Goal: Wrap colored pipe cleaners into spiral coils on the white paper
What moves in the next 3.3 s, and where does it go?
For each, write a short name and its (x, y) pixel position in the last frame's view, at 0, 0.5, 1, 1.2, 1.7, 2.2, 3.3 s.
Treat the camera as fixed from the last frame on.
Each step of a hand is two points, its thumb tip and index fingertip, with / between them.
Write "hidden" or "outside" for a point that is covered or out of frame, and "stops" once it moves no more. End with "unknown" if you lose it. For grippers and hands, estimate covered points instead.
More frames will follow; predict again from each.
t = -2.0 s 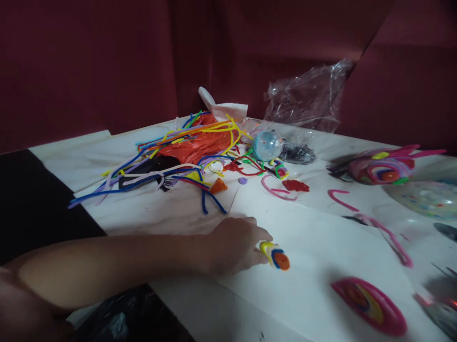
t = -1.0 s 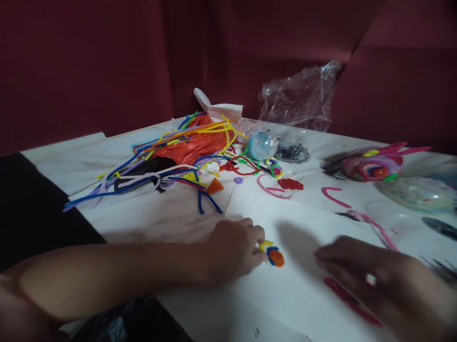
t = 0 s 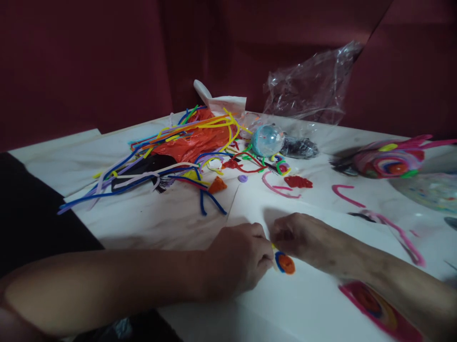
left hand: (270, 260)/(267, 266) (273, 270)/(270, 272) (275, 273)/(272, 280) (274, 280)/(276, 278) (259, 276)/(266, 261) (259, 275)/(266, 266) (260, 279)/(271, 276)

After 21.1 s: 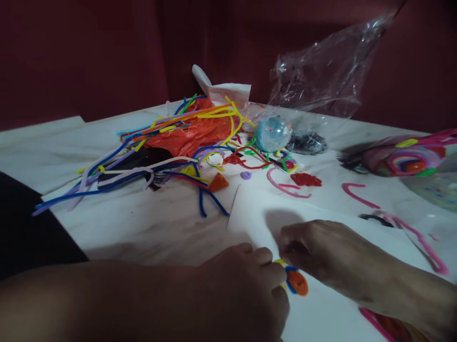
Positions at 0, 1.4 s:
left hand: outside/(269, 310) outside/(274, 323)

